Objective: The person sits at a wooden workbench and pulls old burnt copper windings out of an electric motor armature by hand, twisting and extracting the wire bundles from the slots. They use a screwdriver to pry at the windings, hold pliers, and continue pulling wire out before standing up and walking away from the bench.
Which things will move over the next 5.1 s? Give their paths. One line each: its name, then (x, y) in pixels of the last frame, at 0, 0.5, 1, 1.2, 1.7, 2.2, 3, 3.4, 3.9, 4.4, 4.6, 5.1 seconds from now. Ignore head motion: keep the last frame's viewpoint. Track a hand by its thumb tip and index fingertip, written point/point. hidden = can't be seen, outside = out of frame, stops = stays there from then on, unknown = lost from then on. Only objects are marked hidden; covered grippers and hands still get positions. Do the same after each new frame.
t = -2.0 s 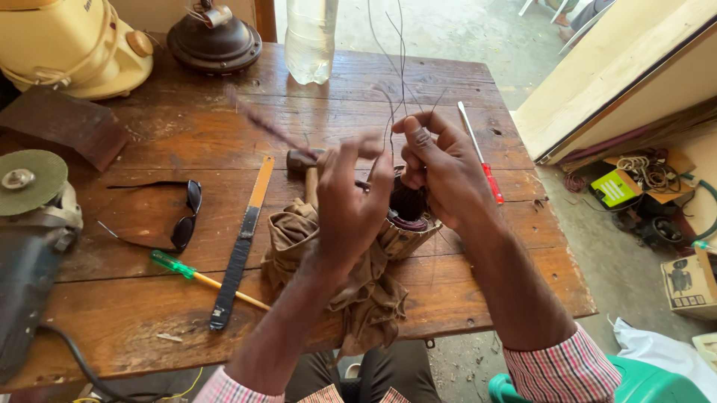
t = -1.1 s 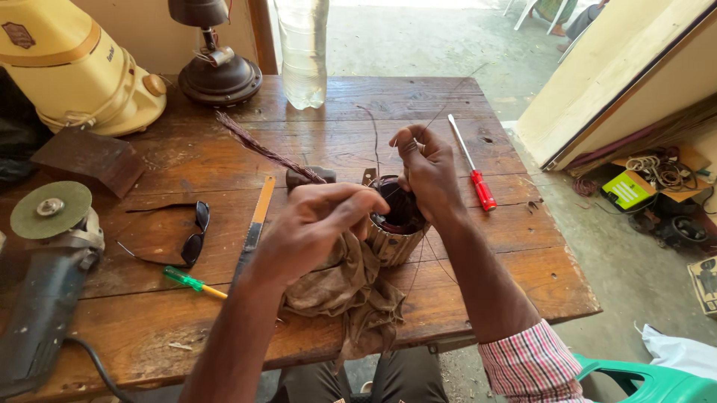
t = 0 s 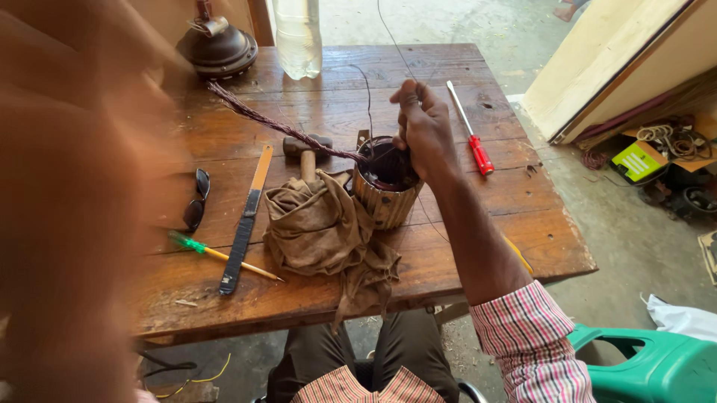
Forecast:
loose thin copper wire strands: (409, 74) (418, 76) (416, 56) (432, 43) (412, 79) (412, 88) (371, 197) (391, 258) (376, 236) (408, 212) (408, 241) (405, 211)
left hand: outside/(190, 25) (388, 160)/(382, 145) (390, 159)/(380, 152) (390, 143)/(387, 150) (379, 136)/(387, 159) (373, 133)/(382, 153) (378, 214)/(391, 193) (363, 217)/(331, 177) (357, 191)/(366, 162) (405, 215)/(421, 209) (405, 221)/(423, 215) (394, 222)/(413, 222)
right hand: (405, 74)/(388, 97) (409, 83)/(394, 102) (393, 74)/(382, 86) (407, 61)/(399, 75) (415, 87)/(398, 107) (411, 92)/(398, 110) (386, 207)/(369, 193) (394, 263)/(386, 245) (405, 263)/(387, 234) (404, 249)/(390, 242) (396, 255)/(391, 267) (388, 260)/(385, 262)

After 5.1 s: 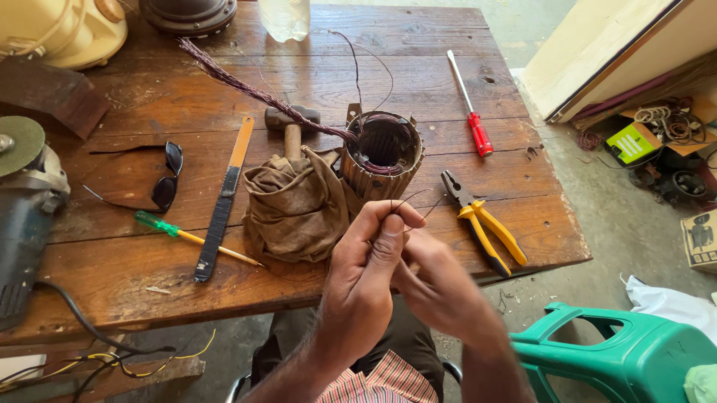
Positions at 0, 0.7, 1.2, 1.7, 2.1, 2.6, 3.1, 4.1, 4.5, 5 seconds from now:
loose thin copper wire strands: (406, 205) (441, 230) (459, 247) (405, 241) (486, 263) (346, 251) (400, 279) (363, 276) (295, 248) (510, 230)
left hand: (394, 221)/(415, 220) (437, 241)/(444, 236) (431, 272)/(431, 274) (309, 282)/(316, 276) (385, 380)/(402, 361) (299, 283)/(318, 271) (279, 276)/(298, 270) (283, 253)/(297, 247) (257, 249)/(270, 240) (306, 288)/(309, 287)
right hand: (383, 257)/(380, 258) (450, 228)/(451, 196) (525, 215)/(506, 217) (527, 214)/(526, 219) (512, 207)/(517, 217) (528, 228)/(522, 239) (536, 284)/(529, 288) (560, 335)/(568, 332) (497, 288)/(517, 300) (544, 216)/(546, 223)

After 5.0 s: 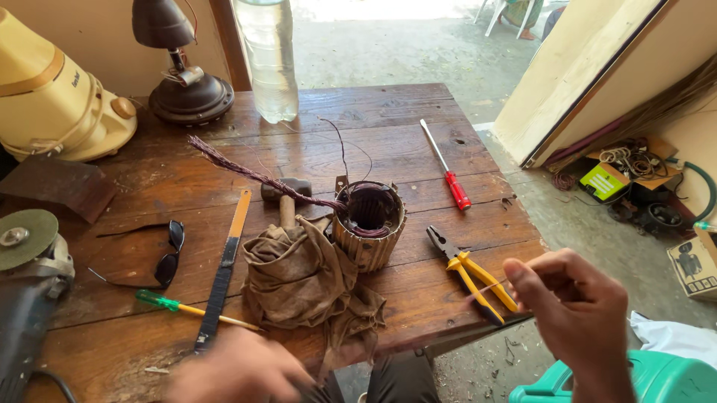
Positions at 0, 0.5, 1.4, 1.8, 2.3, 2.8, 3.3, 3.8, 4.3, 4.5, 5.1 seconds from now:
loose thin copper wire strands: (493, 285) (364, 295) (403, 309) (376, 379) (403, 357) (394, 360) (400, 293) (378, 339) (361, 332) (356, 330) (340, 323)
left hand: (307, 361)/(310, 359) (317, 348)/(321, 349) (332, 363)/(338, 370) (297, 360)/(306, 339) (322, 375)/(306, 364) (316, 345)/(307, 334) (298, 345)/(294, 337) (269, 318)/(266, 310) (287, 352)/(289, 343) (297, 400)/(291, 393) outside/(201, 384)
right hand: (521, 271)/(524, 277) (536, 250)/(593, 208) (446, 314)/(438, 300) (429, 390)/(424, 394) (427, 355)/(409, 369) (425, 359)/(397, 360) (455, 294)/(444, 288) (396, 335)/(379, 338) (433, 337)/(429, 343) (419, 326)/(391, 329) (457, 298)/(445, 281)

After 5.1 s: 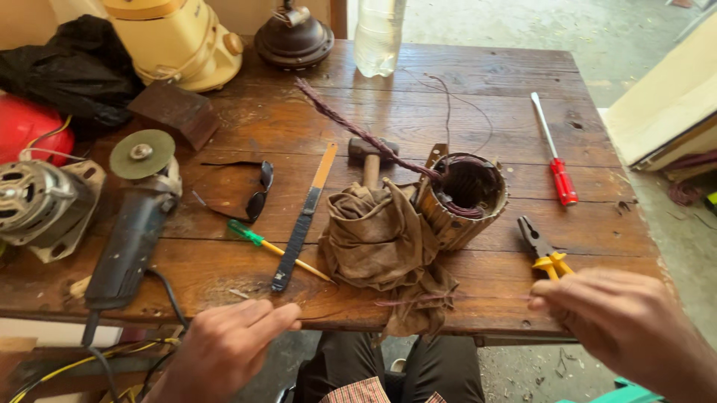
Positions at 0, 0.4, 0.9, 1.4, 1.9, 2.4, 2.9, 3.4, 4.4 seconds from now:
yellow-handled pliers: (548, 262) (548, 262) (553, 262) (550, 264) (556, 263) (563, 266) (564, 264) (563, 262) (556, 262)
left hand: (260, 337)/(273, 321) (242, 296)/(255, 294) (303, 231)/(304, 230) (352, 242)/(347, 222) (458, 172)/(461, 169) (449, 141)/(459, 138) (436, 147)/(442, 142) (354, 202)/(367, 204) (458, 150)/(454, 147)
right hand: (555, 309)/(544, 286) (624, 271)/(632, 262) (550, 266)/(557, 265) (544, 266)/(550, 262) (544, 265)/(550, 260) (548, 264)/(552, 260) (546, 265)/(552, 260) (546, 265)/(551, 261) (539, 265)/(543, 262)

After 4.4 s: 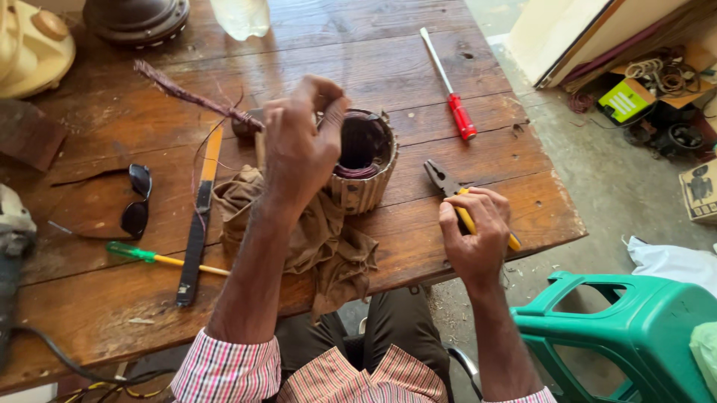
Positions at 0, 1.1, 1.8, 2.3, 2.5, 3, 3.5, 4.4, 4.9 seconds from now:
yellow-handled pliers: (459, 198) (446, 193) (386, 172) (378, 173) (380, 173) (382, 172) (381, 171) (459, 198) (446, 202)
thick twisted burnt copper wire bundle: (213, 106) (213, 106) (213, 106) (213, 106) (204, 126) (226, 124) (227, 125) (221, 92) (234, 70)
thin kinked dark wire: hidden (299, 59) (270, 61) (318, 36) stops
left hand: (343, 106)/(340, 104) (330, 112)/(337, 105) (329, 112)/(338, 106) (338, 108)/(332, 92) (320, 101)/(330, 106) (309, 100)/(326, 113) (305, 101)/(321, 107) (291, 118)/(290, 130) (301, 124)/(293, 130)
right hand: (447, 204)/(450, 201) (434, 226)/(440, 226) (386, 210)/(405, 187) (374, 210)/(393, 193) (375, 212)/(394, 195) (378, 217)/(392, 196) (377, 216)/(394, 200) (446, 226)/(467, 206) (431, 217)/(452, 203)

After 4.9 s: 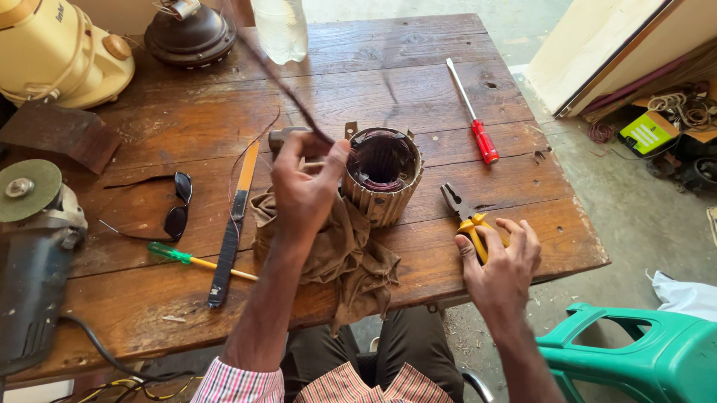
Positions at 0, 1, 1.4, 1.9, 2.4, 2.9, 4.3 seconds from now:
thick twisted burnt copper wire bundle: (289, 95) (263, 95) (268, 87) (249, 99) (249, 100) (252, 108) (271, 101)
left hand: (342, 146)/(333, 150) (274, 112)/(298, 108) (284, 105)/(305, 105) (282, 96)/(296, 126) (279, 104)/(313, 131) (283, 109)/(310, 134) (260, 111)/(306, 118)

